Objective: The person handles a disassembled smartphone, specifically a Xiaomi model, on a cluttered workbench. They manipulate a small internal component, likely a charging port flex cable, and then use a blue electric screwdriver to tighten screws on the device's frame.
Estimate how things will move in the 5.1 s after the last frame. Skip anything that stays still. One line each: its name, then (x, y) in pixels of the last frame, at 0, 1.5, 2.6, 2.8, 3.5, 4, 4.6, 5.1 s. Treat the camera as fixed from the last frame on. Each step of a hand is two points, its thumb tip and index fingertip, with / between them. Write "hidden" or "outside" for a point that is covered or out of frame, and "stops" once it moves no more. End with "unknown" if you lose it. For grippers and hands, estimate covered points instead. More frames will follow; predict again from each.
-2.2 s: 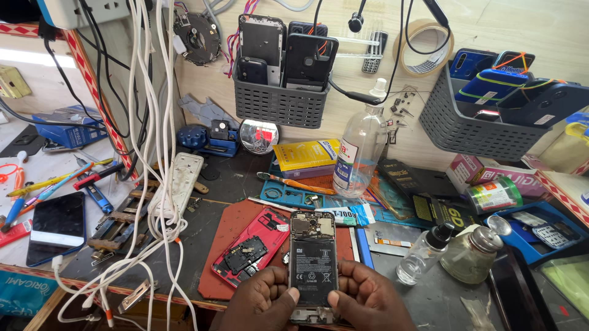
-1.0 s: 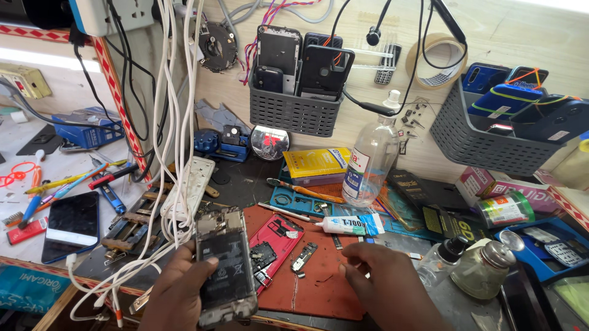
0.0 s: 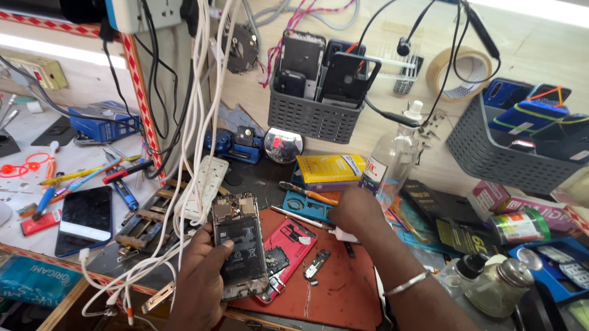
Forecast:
opened Xiaomi phone with exposed battery: (240, 246) (227, 250) (329, 261) stops
small charging port board: hidden (343, 181) (363, 294) (371, 304) (375, 317) (350, 310) (344, 321) outside
long black flex cable: hidden hidden hidden hidden (347, 201) (338, 280) (321, 292) (311, 326)
left hand: (229, 243)/(235, 220) (233, 244)/(235, 223) (322, 229)/(310, 218) (344, 218)/(330, 209) (337, 186)/(330, 187) (312, 263)/(309, 260) (294, 274)/(289, 273) (282, 310)/(277, 310)
right hand: (336, 212)/(346, 210) (333, 186)/(339, 172) (376, 299)/(376, 288) (384, 303)/(383, 298) (389, 313)/(390, 306) (357, 306)/(357, 298) (349, 322)/(348, 312) outside/(346, 328)

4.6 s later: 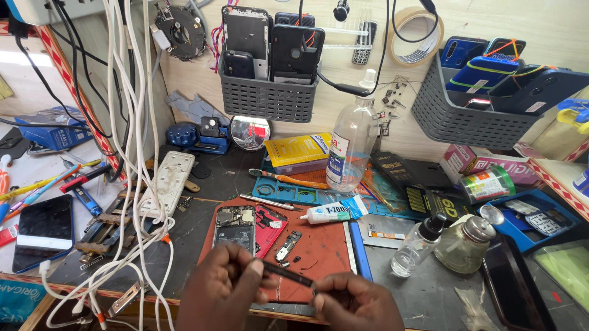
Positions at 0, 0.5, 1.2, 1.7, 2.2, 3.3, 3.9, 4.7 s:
small charging port board: (314, 299) (315, 323) (323, 315) (323, 314) (325, 312) (326, 315) (335, 310) (326, 262)
long black flex cable: (287, 274) (281, 308) (300, 312) (294, 314) (292, 317) (292, 324) (300, 309) (334, 226)
left hand: (256, 260)/(252, 259) (250, 296)/(247, 297) (307, 316)/(304, 321) (311, 317)/(310, 315) (312, 315)/(310, 315) (312, 323)/(312, 315) (296, 320)/(289, 295) (249, 247)/(209, 228)
right hand: (318, 300)/(318, 290) (318, 309)/(318, 305) (332, 317)/(335, 289) (328, 319)/(329, 287) (328, 320)/(329, 285) (327, 319)/(332, 287) (339, 313)/(346, 290) (335, 266)/(337, 247)

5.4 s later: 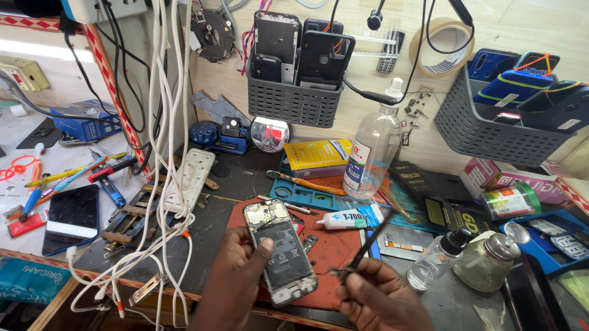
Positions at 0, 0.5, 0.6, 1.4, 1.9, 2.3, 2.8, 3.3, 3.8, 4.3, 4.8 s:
opened Xiaomi phone with exposed battery: (281, 251) (285, 256) (286, 257) (286, 255) (307, 236) (307, 232) (309, 238) (310, 244) (313, 248) stops
small charging port board: (341, 273) (316, 293) (316, 292) (313, 295) (323, 277) (323, 276) (323, 286) (322, 298) (323, 296) stops
long black flex cable: (372, 240) (320, 257) (315, 256) (311, 252) (328, 238) (329, 236) (328, 245) (333, 253) (332, 256) (330, 252) (343, 323)
left hand: (267, 237)/(263, 230) (271, 243)/(266, 236) (272, 247)/(268, 237) (272, 248)/(270, 236) (309, 260)/(294, 216) (312, 277)/(285, 217) (314, 287)/(280, 225) (313, 302)/(280, 227) (310, 295)/(285, 226) (311, 294)/(285, 224) (311, 295)/(286, 229)
right hand: (358, 280)/(353, 268) (333, 289)/(332, 284) (332, 289)/(330, 284) (328, 292)/(328, 285) (338, 277)/(334, 260) (333, 277)/(332, 255) (330, 286)/(329, 264) (330, 298)/(329, 272) (333, 300)/(342, 246) (332, 304)/(341, 239) (372, 273)/(347, 296)

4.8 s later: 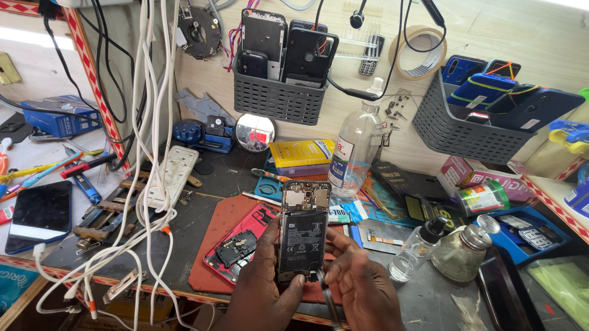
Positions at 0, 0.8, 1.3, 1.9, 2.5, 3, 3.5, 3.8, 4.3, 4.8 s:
opened Xiaomi phone with exposed battery: (303, 233) (306, 236) (299, 231) (298, 232) (298, 233) (298, 233) (302, 241) (307, 246) (313, 252) (311, 260)
small charging port board: (311, 277) (313, 280) (312, 276) (313, 277) (313, 278) (313, 280) (311, 288) (314, 296) hidden hidden
long black flex cable: (329, 303) (328, 300) (319, 241) (314, 240) (314, 241) (313, 241) (318, 251) (322, 257) (328, 263) (326, 261)
left hand: (298, 280)/(274, 216) (300, 282)/(277, 219) (298, 278)/(272, 211) (298, 277)/(270, 212) (297, 278)/(270, 212) (297, 280)/(272, 211) (298, 285)/(282, 218) (301, 286)/(284, 224) (303, 292)/(291, 231) (323, 284)/(303, 238)
right hand: (357, 255)/(333, 279) (326, 266)/(326, 264) (324, 271)/(329, 261) (330, 266)/(325, 256) (328, 266)/(325, 256) (326, 268)/(325, 258) (329, 259)/(321, 258) (338, 251)/(323, 255) (340, 264)/(333, 239) (329, 265)/(320, 260)

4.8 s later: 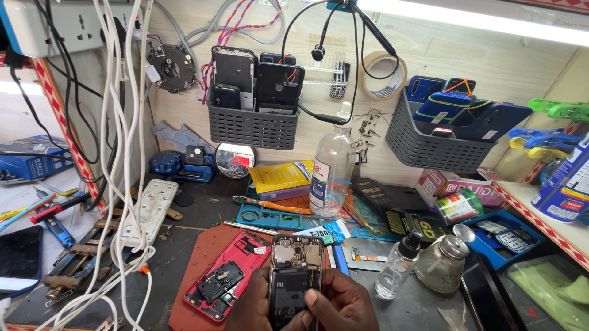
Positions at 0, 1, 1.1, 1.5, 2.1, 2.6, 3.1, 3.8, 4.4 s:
opened Xiaomi phone with exposed battery: (295, 284) (301, 295) (300, 295) (293, 299) (291, 303) (294, 306) (295, 308) (295, 309) (279, 301)
long black flex cable: (311, 283) (316, 304) (314, 304) hidden hidden hidden hidden hidden (297, 308)
left hand: (307, 307)/(286, 261) (314, 321)/(293, 273) (310, 315)/(290, 269) (280, 285)/(292, 269) (279, 287)/(288, 277) (280, 296)/(287, 281) (287, 301)/(292, 282) (285, 301)/(288, 285) (266, 285)/(277, 265)
right hand: (314, 287)/(305, 282) (321, 277)/(311, 274) (319, 276)/(309, 275) (309, 282)/(299, 281) (302, 288)/(296, 278) (302, 292)/(297, 280) (304, 291)/(293, 277) (303, 290)/(293, 277) (322, 295)/(318, 260)

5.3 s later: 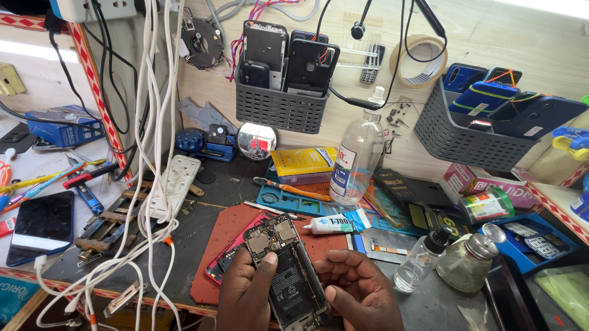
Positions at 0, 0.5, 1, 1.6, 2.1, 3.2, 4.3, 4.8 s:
opened Xiaomi phone with exposed battery: (288, 275) (285, 271) (296, 255) (301, 261) (304, 266) (320, 277) stops
small charging port board: hidden (311, 316) (316, 300) (317, 310) hidden hidden hidden hidden
long black flex cable: (307, 274) (304, 272) (313, 259) (316, 268) (320, 276) (334, 290) stops
left hand: (270, 256)/(279, 247) (267, 249)/(278, 236) (303, 278)/(279, 221) (302, 285)/(288, 224) (306, 292)/(294, 230) (316, 304)/(308, 242) (315, 314)/(300, 242) (343, 320)/(295, 230)
right hand: (331, 289)/(329, 256) (326, 286)/(326, 258) (331, 279)/(332, 260) (330, 277)/(322, 259) (333, 277)/(338, 245) (354, 269)/(359, 249) (354, 269)/(361, 247) (356, 264)/(362, 246)

